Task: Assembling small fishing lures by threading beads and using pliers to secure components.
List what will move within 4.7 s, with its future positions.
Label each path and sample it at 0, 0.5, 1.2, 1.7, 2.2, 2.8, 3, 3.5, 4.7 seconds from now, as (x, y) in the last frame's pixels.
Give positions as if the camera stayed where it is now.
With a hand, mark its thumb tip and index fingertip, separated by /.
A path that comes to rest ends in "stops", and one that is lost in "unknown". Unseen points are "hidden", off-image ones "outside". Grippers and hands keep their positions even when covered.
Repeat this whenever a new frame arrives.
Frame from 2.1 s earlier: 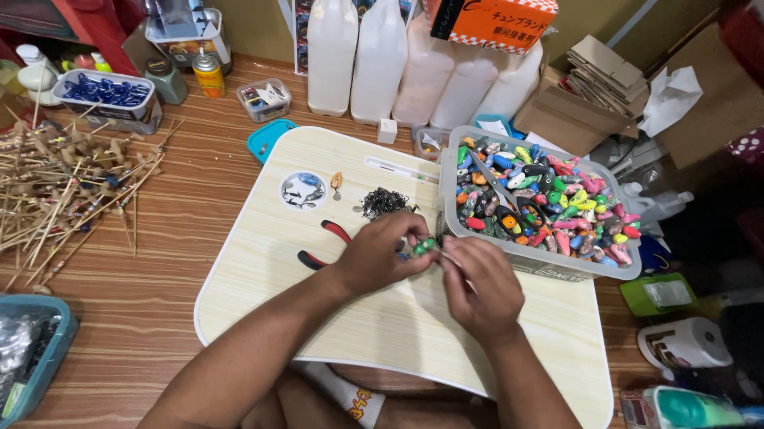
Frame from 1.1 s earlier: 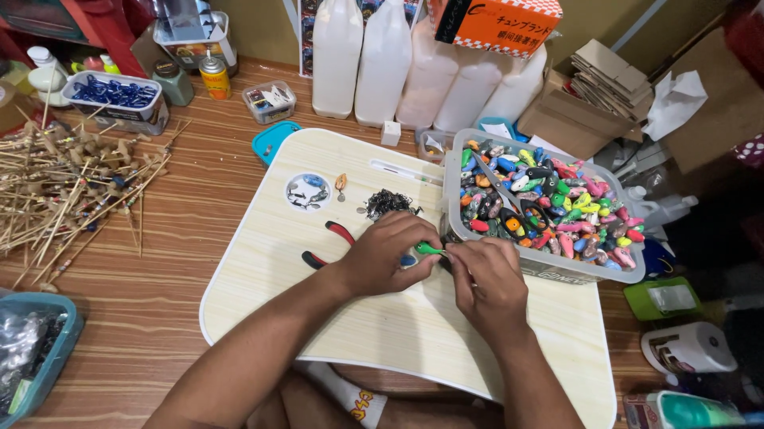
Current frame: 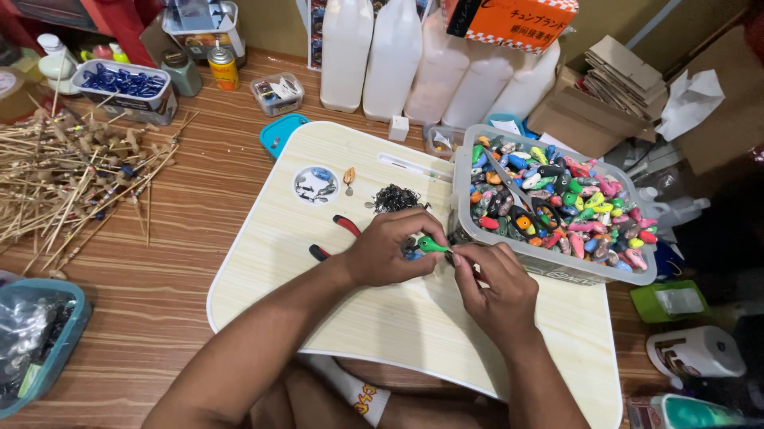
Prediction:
green frog fishing lure: (431, 245) (432, 252) (429, 250) (429, 252) (431, 249) (451, 251) (463, 243) (465, 244) (465, 252)
thin metal threading wire: (469, 265) hidden hidden hidden (487, 284) (488, 286) (497, 280) hidden hidden
left hand: (442, 256)/(440, 245) (439, 266)/(440, 255) (438, 264)/(438, 256) (439, 268)/(439, 259) (438, 264)/(440, 256) (454, 274)/(463, 220) (440, 235)/(438, 220) (445, 243)/(448, 233) (449, 252)/(448, 251)
right hand: (457, 252)/(453, 249) (460, 263)/(454, 267) (465, 265)/(462, 265) (465, 269)/(462, 269) (469, 271)/(463, 265) (464, 259)/(461, 252) (478, 254)/(477, 246) (470, 255)/(474, 241) (467, 259)/(466, 248)

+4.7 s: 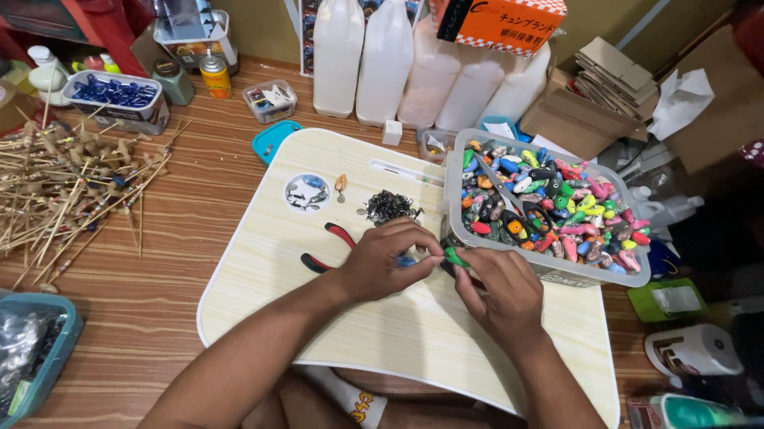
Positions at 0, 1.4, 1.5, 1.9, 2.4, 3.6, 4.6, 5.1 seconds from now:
green frog fishing lure: (455, 256) (456, 262) (456, 261) (459, 259) (456, 257) (453, 256) (439, 269) (438, 274)
left hand: (438, 256)/(437, 256) (435, 263)/(439, 260) (436, 260)/(437, 254) (440, 262)/(444, 258) (439, 259)/(446, 251) (436, 255)/(444, 247) (440, 255)/(453, 254) (442, 264)/(445, 260)
right hand: (457, 263)/(456, 251) (458, 265)/(456, 253) (457, 266)/(458, 253) (459, 265)/(460, 251) (462, 263)/(464, 248) (473, 260)/(470, 254) (458, 262)/(458, 259) (455, 266)/(452, 263)

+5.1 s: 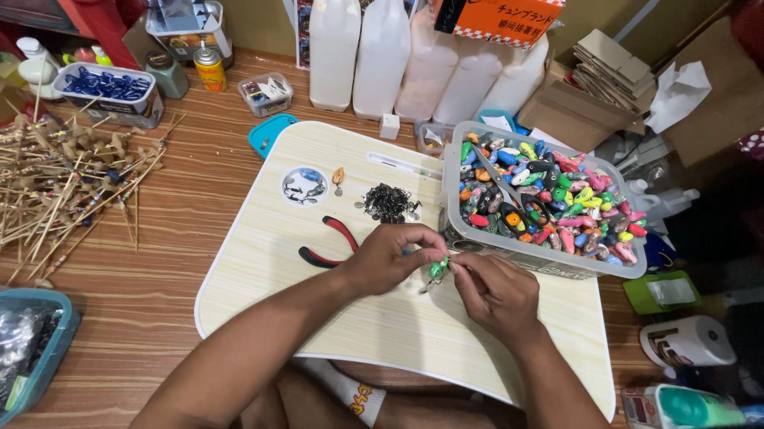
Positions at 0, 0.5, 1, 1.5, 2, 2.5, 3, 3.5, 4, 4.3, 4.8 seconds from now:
green frog fishing lure: (438, 269) (445, 264) (443, 251) (445, 248) (447, 245) (449, 242) (450, 239) (444, 242) (437, 245) (442, 239) (410, 199)
left hand: (442, 259)/(445, 256) (447, 252)/(448, 254) (442, 241)/(442, 242) (443, 252)/(447, 240) (444, 246)/(447, 240) (446, 243)/(448, 240) (446, 242)/(446, 241) (448, 244)/(449, 245) (447, 254)/(447, 241) (441, 249)/(433, 238) (405, 195)/(412, 179)
right hand: (455, 262)/(452, 258) (462, 260)/(459, 256) (459, 244)/(456, 243) (454, 244)/(454, 240) (455, 244)/(455, 241) (456, 244)/(456, 239) (461, 241)/(459, 241) (461, 240)/(459, 236) (464, 237)/(467, 235) (469, 240)/(463, 233) (430, 266)/(423, 257)

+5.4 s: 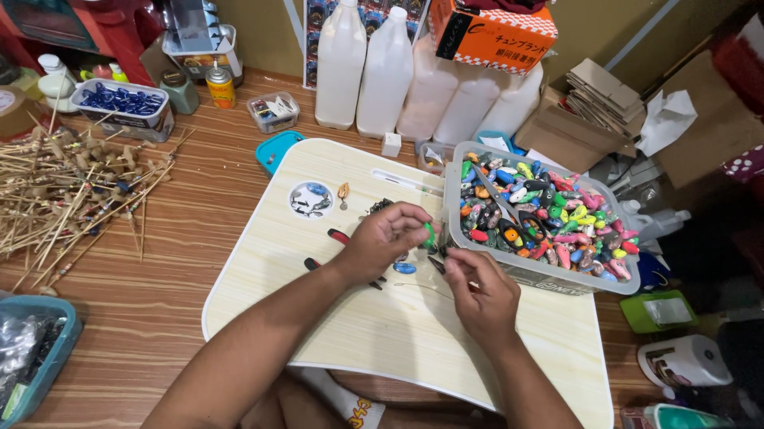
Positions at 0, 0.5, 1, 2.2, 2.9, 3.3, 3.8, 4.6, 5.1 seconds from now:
green frog fishing lure: (429, 235) (437, 269) (438, 262) (441, 264) (444, 248) (448, 248) (444, 250) (450, 246) (450, 258)
left hand: (427, 233)/(432, 218) (437, 265)/(448, 258) (437, 255)/(441, 256) (440, 255)/(439, 253) (434, 243)/(444, 232) (439, 264)/(446, 236) (444, 263)/(446, 236) (444, 261)/(449, 234) (445, 264)/(451, 245)
right hand: (449, 262)/(449, 252) (454, 264)/(450, 261) (448, 271)/(449, 258) (447, 274)/(454, 260) (455, 266)/(460, 258) (455, 261)/(453, 256) (453, 259)/(447, 257) (466, 253)/(458, 252) (461, 269)/(467, 254)

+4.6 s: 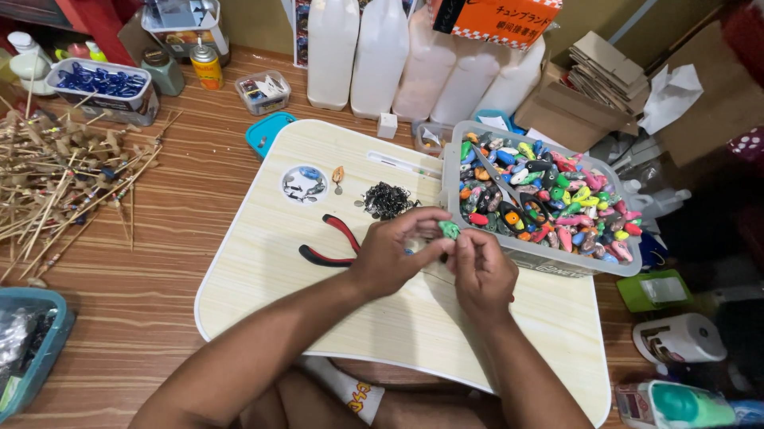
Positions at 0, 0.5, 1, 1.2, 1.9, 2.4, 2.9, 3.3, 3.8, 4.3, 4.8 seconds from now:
green frog fishing lure: (449, 230) (449, 243) (446, 245) (445, 245) (448, 245) stops
left hand: (442, 246)/(448, 218) (444, 249)/(450, 229) (441, 256)/(451, 236) (442, 253)/(453, 238) (444, 258)/(454, 237) (446, 258)/(455, 238) (446, 257)/(455, 239) (446, 260)/(456, 233) (445, 254)/(455, 233) stops
right hand: (465, 237)/(457, 236) (460, 254)/(466, 238) (467, 259)/(468, 244) (466, 258)/(467, 242) (465, 259)/(468, 241) (468, 256)/(470, 239) (468, 258)/(471, 242) (464, 260)/(470, 241) (463, 259)/(473, 243) (457, 263)/(473, 249) (453, 263)/(470, 251)

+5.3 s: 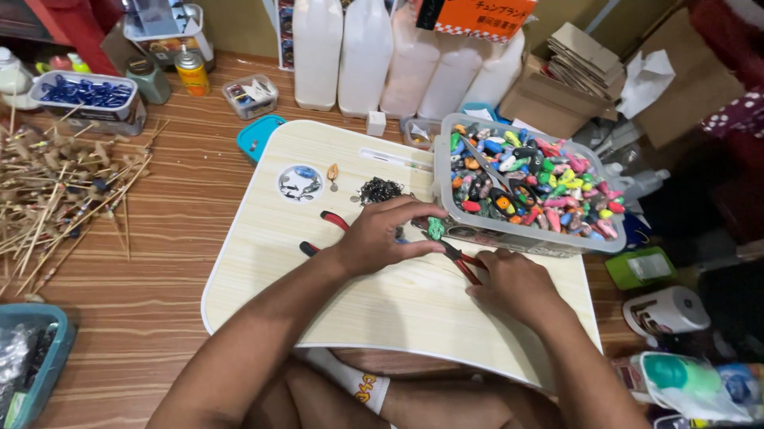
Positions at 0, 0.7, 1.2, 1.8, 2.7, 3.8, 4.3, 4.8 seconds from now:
green frog fishing lure: (436, 228) (435, 237) (443, 232) (438, 237) (433, 236) (428, 226) (425, 225) (423, 215)
red-handled long-nose pliers: (467, 262) (510, 267) (499, 262) (491, 265) (487, 264) (480, 254) (475, 255) (493, 246)
left hand: (439, 249)/(445, 213) (440, 253)/(449, 229) (440, 254)/(453, 226) (440, 260)/(440, 234) (438, 252)/(435, 237) (432, 243)/(432, 225) (428, 242)/(426, 226) (428, 235)/(429, 212)
right hand: (474, 295)/(481, 263) (515, 285)/(514, 281) (504, 279)/(501, 270) (498, 282)/(496, 273) (493, 282)/(491, 268) (483, 269)/(485, 260) (478, 262)/(486, 261) (501, 262)/(504, 251)

